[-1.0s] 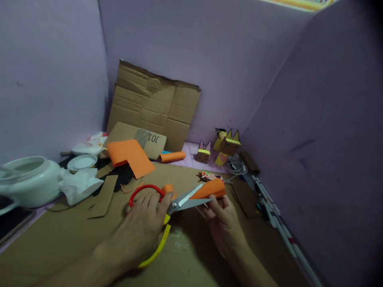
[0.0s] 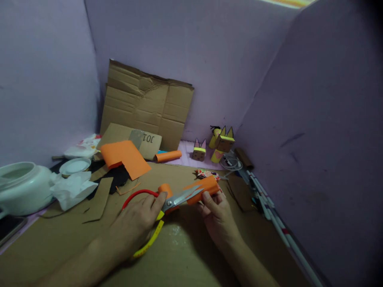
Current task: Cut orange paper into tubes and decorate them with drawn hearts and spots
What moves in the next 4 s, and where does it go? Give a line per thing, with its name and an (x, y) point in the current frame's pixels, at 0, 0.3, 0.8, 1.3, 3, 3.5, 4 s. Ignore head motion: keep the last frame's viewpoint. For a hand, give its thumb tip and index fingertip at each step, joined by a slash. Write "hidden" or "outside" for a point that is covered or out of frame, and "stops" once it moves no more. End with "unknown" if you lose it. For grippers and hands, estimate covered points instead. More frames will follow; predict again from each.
scissors with red and yellow handles: (163, 206) (163, 207) (162, 206) (163, 207) (156, 205) (136, 187) (138, 189)
wider orange paper-covered tube: (202, 190) (201, 190) (197, 193) (197, 194) (193, 197) (181, 217) (185, 204)
left hand: (150, 213)/(165, 196) (150, 214)/(166, 197) (149, 212)/(164, 195) (151, 214)/(166, 196) (151, 212)/(164, 199) (137, 193)/(138, 192) (144, 188)/(144, 182)
right hand: (203, 191)/(205, 179) (203, 191)/(204, 183) (198, 195)/(200, 181) (198, 196)/(199, 184) (198, 197)/(192, 189) (185, 219)/(181, 205) (192, 214)/(190, 196)

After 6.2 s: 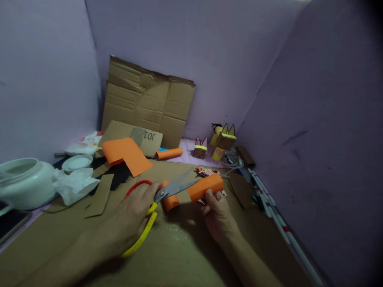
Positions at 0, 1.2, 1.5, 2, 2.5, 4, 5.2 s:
scissors with red and yellow handles: (156, 199) (161, 207) (162, 208) (162, 207) (162, 208) (162, 211) (135, 182)
wider orange paper-covered tube: (205, 187) (204, 188) (204, 188) (204, 188) (204, 189) (199, 191) (184, 204)
left hand: (147, 210)/(164, 187) (149, 214)/(166, 193) (147, 216)/(165, 194) (148, 216)/(166, 195) (149, 215)/(165, 196) (148, 217)/(163, 199) (137, 185)/(141, 179)
right hand: (206, 190)/(202, 182) (199, 192)/(201, 180) (199, 192)/(202, 180) (199, 192)/(201, 181) (200, 193)/(202, 179) (195, 195)/(198, 188) (185, 207)/(182, 196)

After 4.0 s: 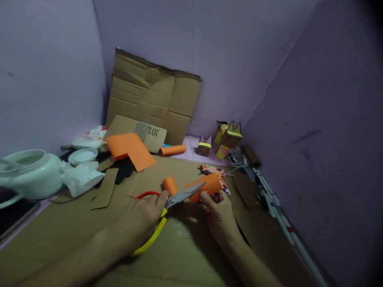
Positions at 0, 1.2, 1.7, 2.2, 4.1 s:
scissors with red and yellow handles: (166, 206) (139, 176) (133, 180) stops
wider orange paper-covered tube: (203, 188) (189, 200) (178, 224) (186, 203) (207, 188)
narrower orange paper-covered tube: (171, 187) (171, 187) (171, 187) (171, 187) (179, 197)
left hand: (152, 211)/(167, 195) (141, 180)/(145, 174) (157, 192)/(163, 199) (174, 228)/(179, 196) (184, 182)/(175, 166)
right hand: (200, 191)/(203, 185) (190, 203)/(186, 193) (181, 229)/(171, 212) (187, 217)/(186, 196) (205, 191)/(209, 178)

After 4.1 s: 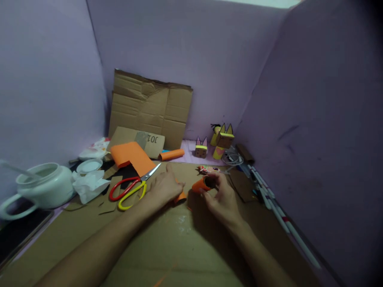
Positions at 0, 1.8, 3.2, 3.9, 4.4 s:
wider orange paper-covered tube: (203, 185) (152, 276) (189, 181) (189, 181) (188, 184)
narrower orange paper-covered tube: (180, 196) (147, 162) (177, 179) (168, 172) (169, 172)
left hand: (183, 182)/(174, 169) (148, 152)/(142, 147) (178, 189)/(181, 179) (167, 174)/(166, 167) (184, 198)/(182, 176)
right hand: (203, 188)/(205, 177) (151, 266)/(151, 245) (186, 188)/(185, 183) (188, 182)/(186, 178) (183, 188)/(183, 178)

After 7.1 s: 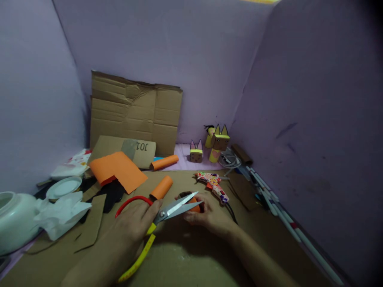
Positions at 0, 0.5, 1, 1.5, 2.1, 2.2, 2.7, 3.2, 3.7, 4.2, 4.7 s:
scissors with red and yellow handles: (154, 221) (153, 222) (142, 207) (137, 204) (129, 202) (129, 202) (139, 199) (138, 199) (129, 205) stops
wider orange paper-covered tube: (191, 203) (191, 204) (189, 204) (190, 207) (185, 211) (185, 211) (203, 191) (174, 237) (172, 218) stops
left hand: (142, 223)/(162, 201) (142, 226)/(161, 204) (138, 213)/(153, 196) (134, 207)/(143, 195) (130, 205)/(132, 194) (131, 205)/(132, 194) (142, 200)/(143, 193) (147, 199)/(148, 197) (181, 223)/(176, 202) (176, 218)/(171, 201) (177, 219)/(173, 203)
right hand: (180, 222)/(183, 211) (180, 221)/(182, 212) (182, 216)/(180, 204) (188, 219)/(180, 200) (180, 230)/(177, 210) (179, 231)/(177, 210) (193, 188)/(194, 182) (171, 226)/(165, 222) (180, 210)/(178, 193) (196, 195)/(207, 209) (192, 201)/(193, 209)

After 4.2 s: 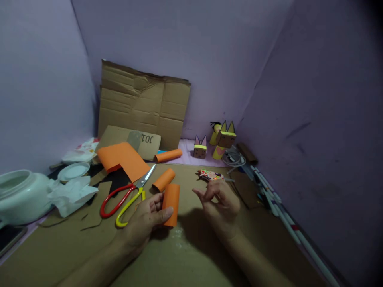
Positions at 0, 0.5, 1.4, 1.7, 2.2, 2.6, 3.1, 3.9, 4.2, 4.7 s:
wider orange paper-covered tube: (171, 205) (172, 207) (172, 207) (173, 208) (177, 200) (174, 190) (176, 191) (183, 191) (186, 197) (185, 204)
left hand: (177, 208)/(172, 192) (177, 209)/(175, 194) (177, 210)/(175, 195) (177, 209)/(175, 196) (174, 208)/(170, 192) (171, 213)/(179, 222) (171, 199)/(169, 191) (184, 201)/(176, 190) (185, 204)/(180, 200) (189, 212)/(184, 213)
right hand: (197, 187)/(208, 201) (193, 193)/(194, 201) (196, 193)/(189, 197) (199, 191)/(193, 192) (186, 198)/(186, 204) (179, 212)/(179, 220) (215, 169)/(212, 178) (186, 193)/(185, 182) (187, 196)/(185, 191) (185, 192)/(183, 192)

